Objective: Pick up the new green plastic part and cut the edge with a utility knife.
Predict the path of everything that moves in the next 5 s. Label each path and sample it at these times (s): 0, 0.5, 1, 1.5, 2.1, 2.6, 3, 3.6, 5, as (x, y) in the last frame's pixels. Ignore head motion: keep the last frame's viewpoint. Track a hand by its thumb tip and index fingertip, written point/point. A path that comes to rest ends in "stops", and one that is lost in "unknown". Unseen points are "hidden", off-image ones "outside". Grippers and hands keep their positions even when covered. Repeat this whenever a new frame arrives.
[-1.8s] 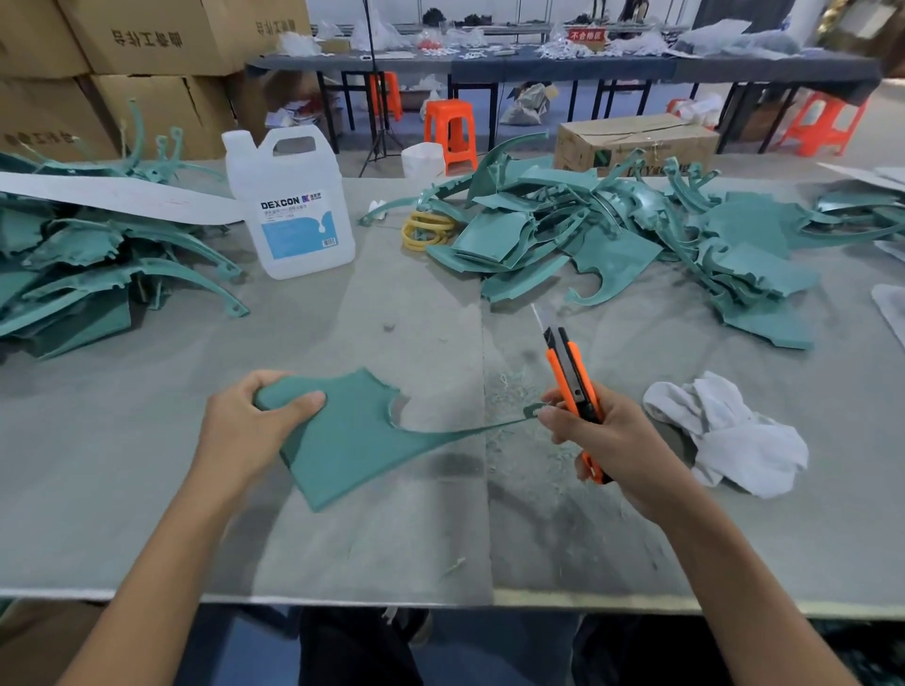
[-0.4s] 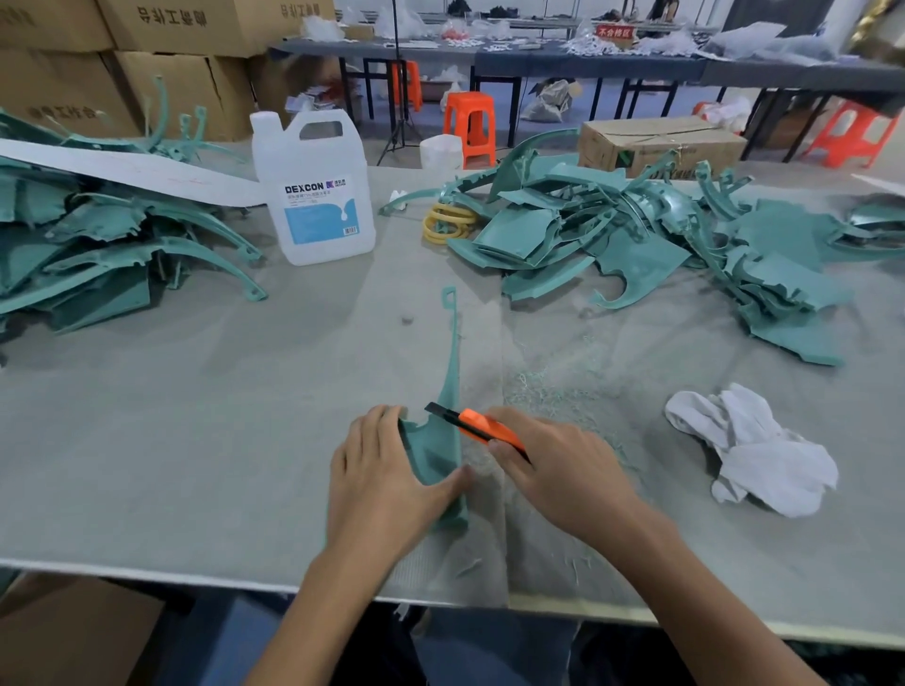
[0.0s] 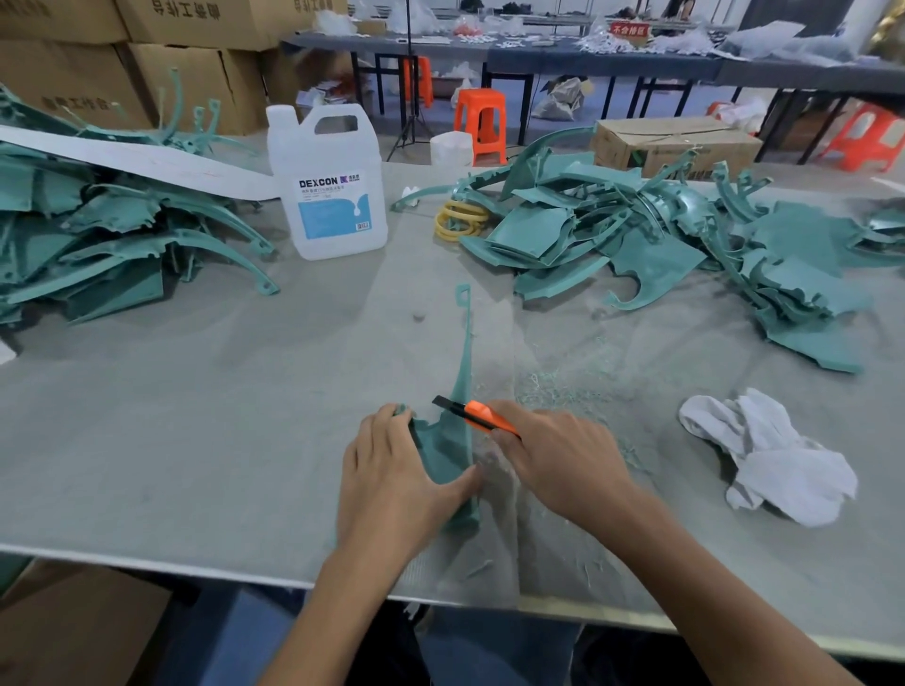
green plastic part: (445, 450) (447, 451) (444, 448) (445, 448) (467, 465) (466, 466) (466, 463) (484, 463) (497, 457)
orange utility knife: (489, 417) (495, 375) (482, 356) (501, 320) (501, 437) (498, 431) (500, 430) (503, 425) (532, 419)
left hand: (482, 464)/(404, 403) (480, 467)/(404, 405) (477, 465)/(406, 405) (478, 466)/(406, 406) (485, 468)/(420, 405) (487, 469)/(421, 405) (488, 479)/(439, 452) (535, 515)/(485, 462) (536, 519)/(487, 471)
right hand: (493, 424)/(486, 407) (498, 373)/(502, 371) (491, 352)/(487, 343) (513, 321)/(510, 311) (506, 446)/(488, 410) (502, 444)/(489, 403) (503, 444)/(488, 405) (511, 443)/(501, 395) (537, 429)/(528, 387)

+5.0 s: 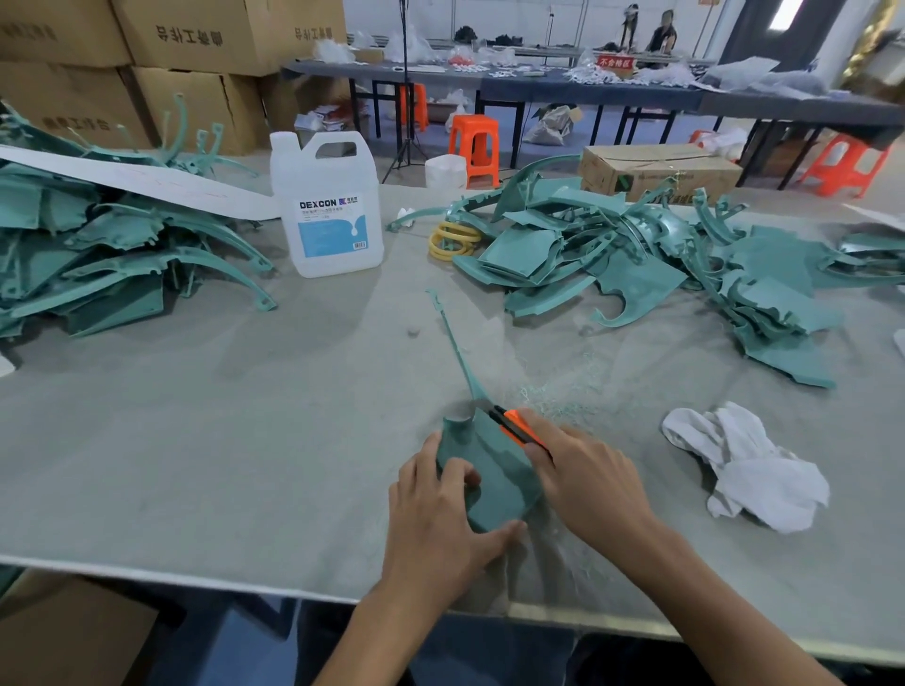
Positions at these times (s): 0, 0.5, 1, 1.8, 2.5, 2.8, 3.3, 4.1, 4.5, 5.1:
green plastic part: (488, 467) (466, 465) (463, 463) (466, 463) (462, 467) (457, 466) (458, 464) (449, 414) (442, 415) (456, 428)
orange utility knife: (522, 430) (483, 440) (480, 435) (485, 430) (470, 451) (463, 450) (467, 447) (514, 407) (505, 440) (556, 403)
left hand: (525, 526)/(479, 481) (478, 532)/(463, 501) (480, 531)/(465, 502) (483, 525)/(468, 500) (482, 523)/(468, 499) (477, 528)/(465, 501) (478, 522)/(464, 497) (417, 415)/(399, 404) (428, 441)/(424, 419) (439, 468)/(435, 453)
right hand: (527, 440)/(518, 400) (489, 449)/(474, 411) (491, 444)/(475, 407) (493, 443)/(483, 412) (479, 461)/(461, 427) (475, 466)/(461, 429) (477, 462)/(464, 429) (511, 432)/(509, 395) (505, 457)/(500, 419) (564, 408)/(550, 380)

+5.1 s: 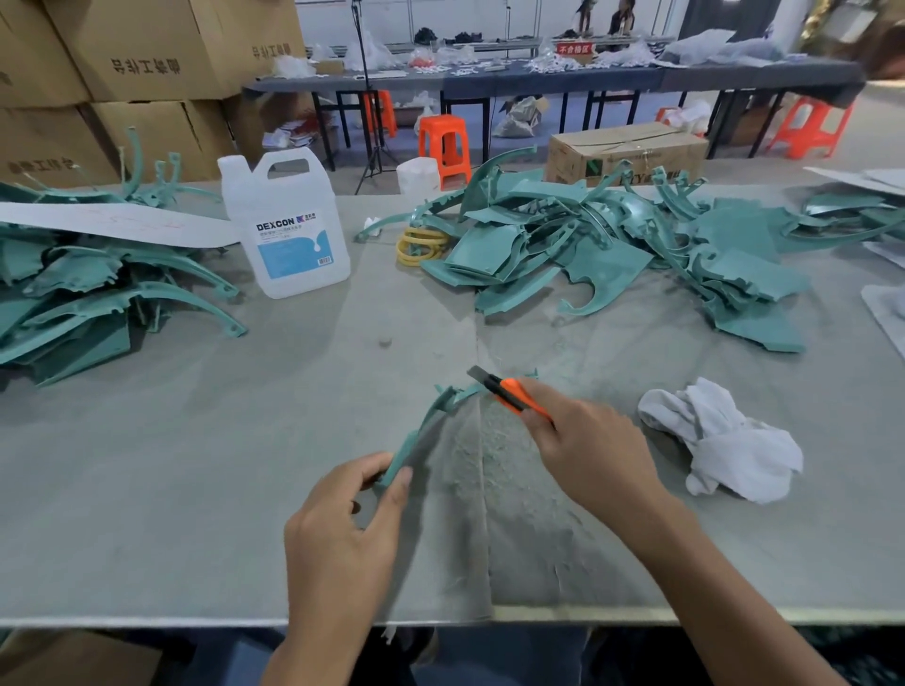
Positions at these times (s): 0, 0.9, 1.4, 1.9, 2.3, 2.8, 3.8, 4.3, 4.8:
green plastic part: (420, 436) (427, 440) (396, 398) (357, 390) (358, 400) (367, 414) (412, 478) (419, 472) (425, 447)
orange utility knife: (520, 399) (516, 422) (514, 404) (489, 458) (494, 428) (498, 429) (515, 485) (522, 487) (528, 484)
left hand: (406, 478)/(400, 464) (427, 496)/(417, 483) (368, 443)/(388, 387) (330, 443)/(368, 366) (320, 464)/(366, 390) (323, 485)/(361, 406) (346, 415)/(359, 431) (324, 416)/(342, 439) (416, 462)/(383, 390)
right hand: (528, 403)/(513, 377) (520, 428)/(502, 386) (518, 416)/(501, 373) (486, 486)/(472, 430) (496, 449)/(478, 402) (484, 434)/(474, 414) (476, 506)/(490, 486) (478, 503)/(494, 484) (494, 475)/(490, 459)

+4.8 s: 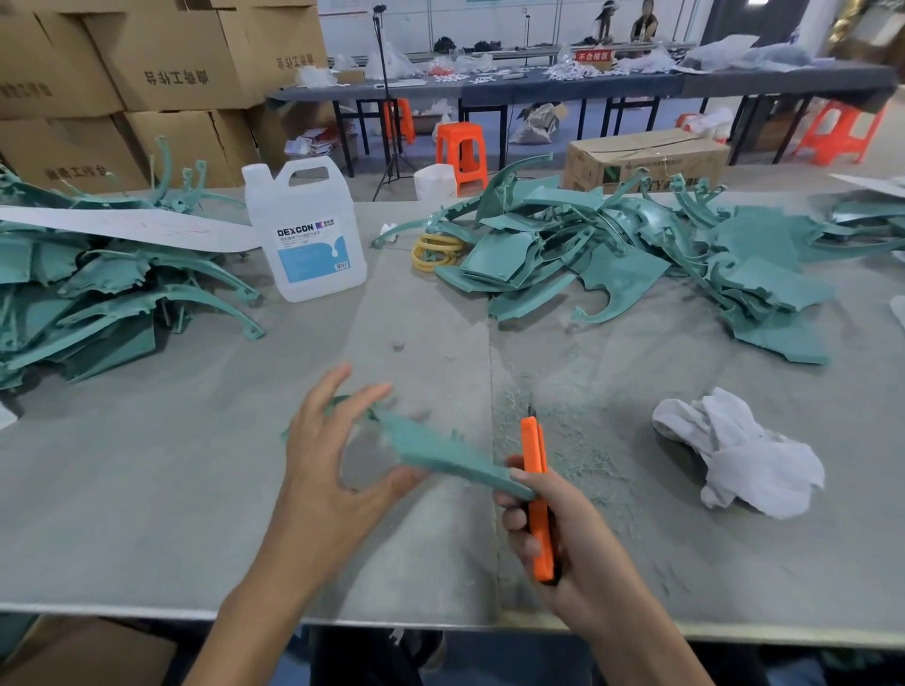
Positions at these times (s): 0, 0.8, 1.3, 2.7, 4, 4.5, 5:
green plastic part: (436, 453) (398, 432) (407, 432) (404, 445) (402, 449) (364, 453) (399, 474)
orange utility knife: (537, 492) (509, 481) (506, 466) (507, 502) (551, 466) (603, 481) (603, 481)
white cloth: (740, 453) (740, 453) (740, 453) (740, 453) (740, 453) (727, 436) (689, 386)
left hand: (426, 467)/(396, 395) (370, 339)/(348, 390) (390, 363)/(375, 393) (372, 377)/(362, 411) (366, 382)/(353, 421) (351, 401)/(316, 401) (364, 433)/(389, 425)
right hand: (503, 482)/(500, 466) (492, 461)/(481, 473) (504, 476)/(498, 420) (497, 503)/(483, 454) (551, 468)/(557, 468) (686, 454)/(696, 423) (693, 388)/(693, 424)

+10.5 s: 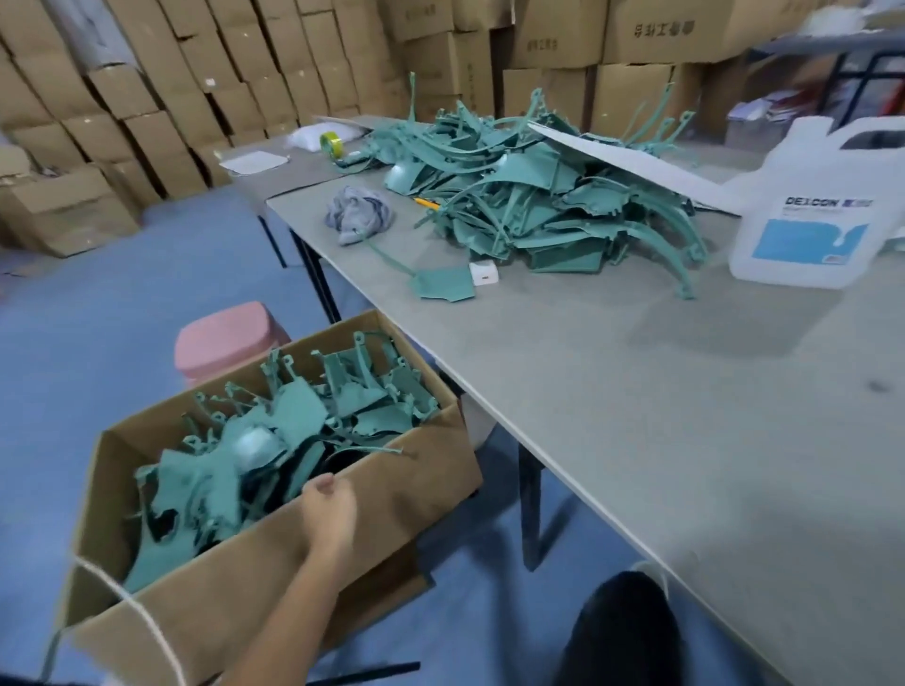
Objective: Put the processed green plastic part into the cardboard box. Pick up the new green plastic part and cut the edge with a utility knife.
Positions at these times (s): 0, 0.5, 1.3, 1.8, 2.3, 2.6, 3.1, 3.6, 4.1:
green plastic part: hidden hidden outside (855, 320) outside (879, 508) outside outside (889, 514)

